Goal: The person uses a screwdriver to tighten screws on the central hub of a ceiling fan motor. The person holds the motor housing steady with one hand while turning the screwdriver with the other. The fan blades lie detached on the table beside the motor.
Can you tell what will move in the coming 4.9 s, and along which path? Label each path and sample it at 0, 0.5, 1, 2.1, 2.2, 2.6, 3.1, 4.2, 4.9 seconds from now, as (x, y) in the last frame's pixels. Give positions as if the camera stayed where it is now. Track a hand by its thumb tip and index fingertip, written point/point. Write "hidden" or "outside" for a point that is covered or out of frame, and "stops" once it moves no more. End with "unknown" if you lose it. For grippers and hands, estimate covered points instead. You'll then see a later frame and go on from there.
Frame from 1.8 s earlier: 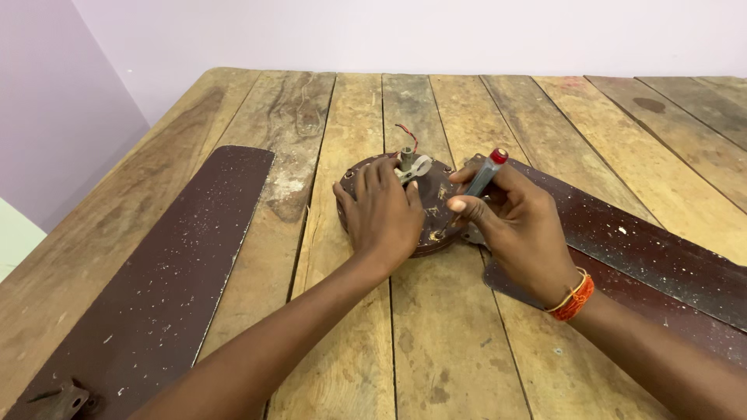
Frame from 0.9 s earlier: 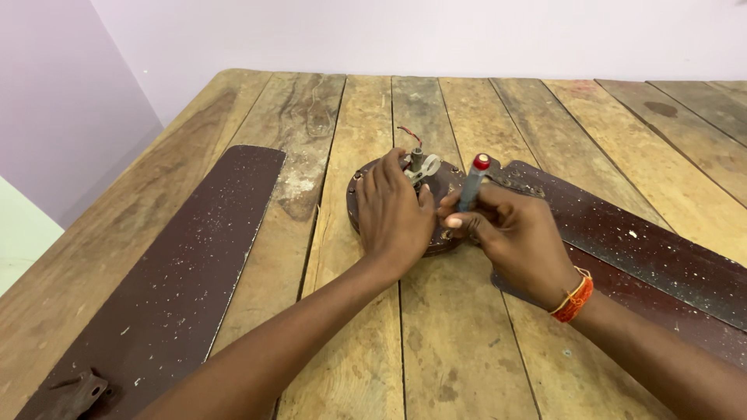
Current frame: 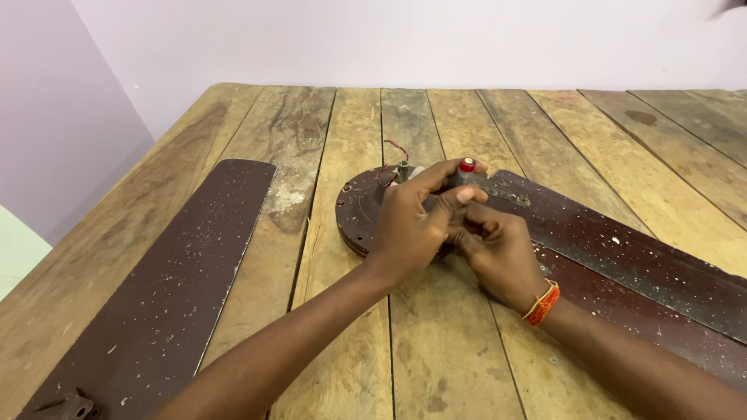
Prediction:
left hand: (472, 189)/(480, 168) (459, 189)/(484, 183) (473, 208)/(479, 185) (460, 197)/(470, 180) (461, 201)/(467, 184) (458, 201)/(470, 191) (454, 198)/(475, 179) (460, 194)/(468, 168) (455, 190)/(481, 166)
right hand: (448, 231)/(439, 223) (446, 234)/(439, 223) (443, 236)/(440, 224) (440, 241)/(438, 231) (441, 241)/(440, 233) (438, 245)/(443, 242) (442, 240)/(435, 226) (441, 242)/(439, 228) (440, 239)/(441, 230)

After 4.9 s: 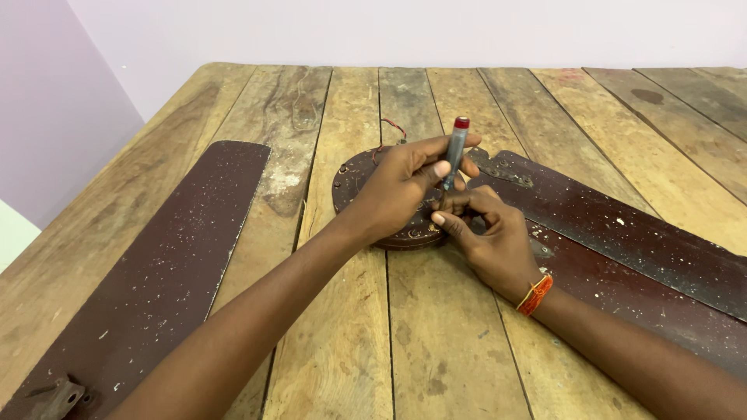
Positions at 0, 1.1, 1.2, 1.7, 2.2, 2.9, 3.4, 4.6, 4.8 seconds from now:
left hand: (451, 167)/(479, 142) (446, 162)/(473, 126) (453, 162)/(475, 124) (455, 162)/(471, 128) (451, 154)/(477, 124) (467, 167)/(474, 137) (461, 174)/(471, 150) (466, 186)/(482, 158) (447, 178)/(475, 148)

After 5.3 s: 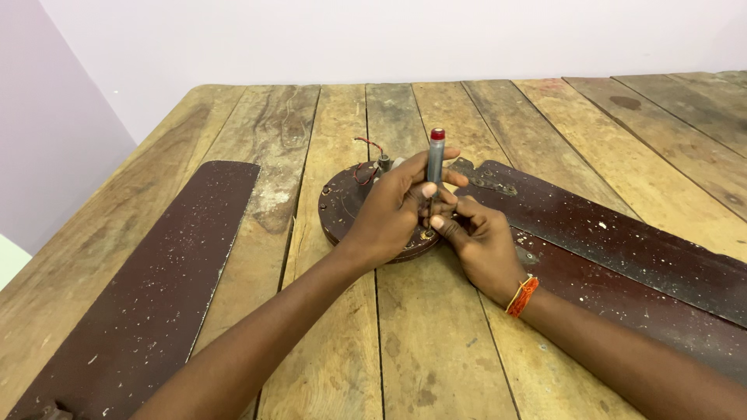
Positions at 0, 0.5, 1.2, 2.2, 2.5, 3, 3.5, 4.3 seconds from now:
left hand: (433, 188)/(457, 152) (435, 188)/(458, 159) (440, 183)/(448, 162) (439, 183)/(449, 163) (438, 180)/(458, 152) (446, 189)/(454, 169) (443, 186)/(462, 165) (445, 182)/(460, 161)

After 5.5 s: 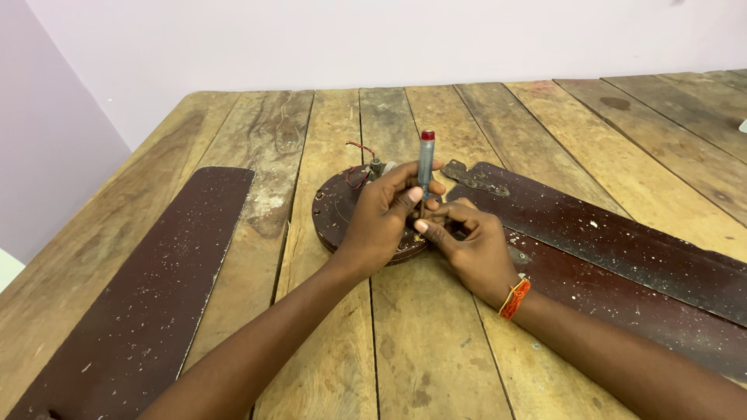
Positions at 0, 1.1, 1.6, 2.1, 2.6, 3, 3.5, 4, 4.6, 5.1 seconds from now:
left hand: (422, 192)/(441, 163) (434, 197)/(439, 170) (427, 197)/(442, 167) (431, 192)/(441, 170) (434, 195)/(436, 172) (424, 191)/(435, 167) (439, 197)/(446, 171) (435, 194)/(437, 170) (441, 203)/(441, 179) (439, 204)/(439, 184)

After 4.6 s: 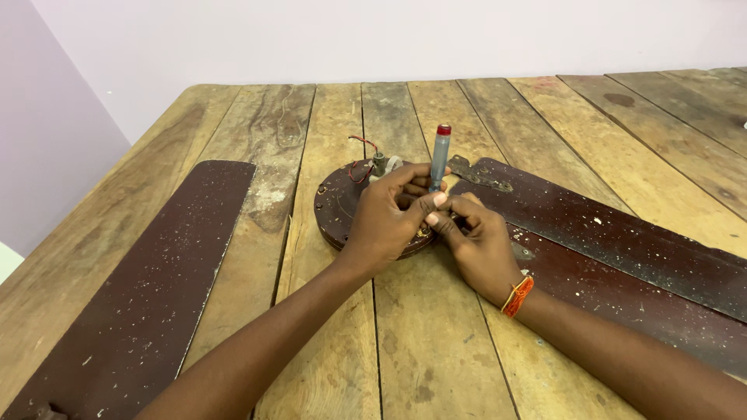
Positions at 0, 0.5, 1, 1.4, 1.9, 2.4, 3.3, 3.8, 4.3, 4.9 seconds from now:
left hand: (446, 198)/(446, 174) (444, 199)/(444, 178) (439, 190)/(444, 179) (441, 191)/(441, 179) (440, 190)/(440, 184) (437, 192)/(442, 181) (438, 189)/(443, 167) (436, 189)/(435, 175) (432, 189)/(439, 173) (430, 187)/(444, 172)
right hand: (432, 220)/(428, 207) (433, 219)/(427, 210) (430, 217)/(423, 214) (431, 218)/(425, 216) (430, 218)/(421, 214) (427, 220)/(422, 214) (423, 225)/(423, 220) (429, 223)/(424, 214) (426, 223)/(422, 217) (423, 226)/(426, 223)

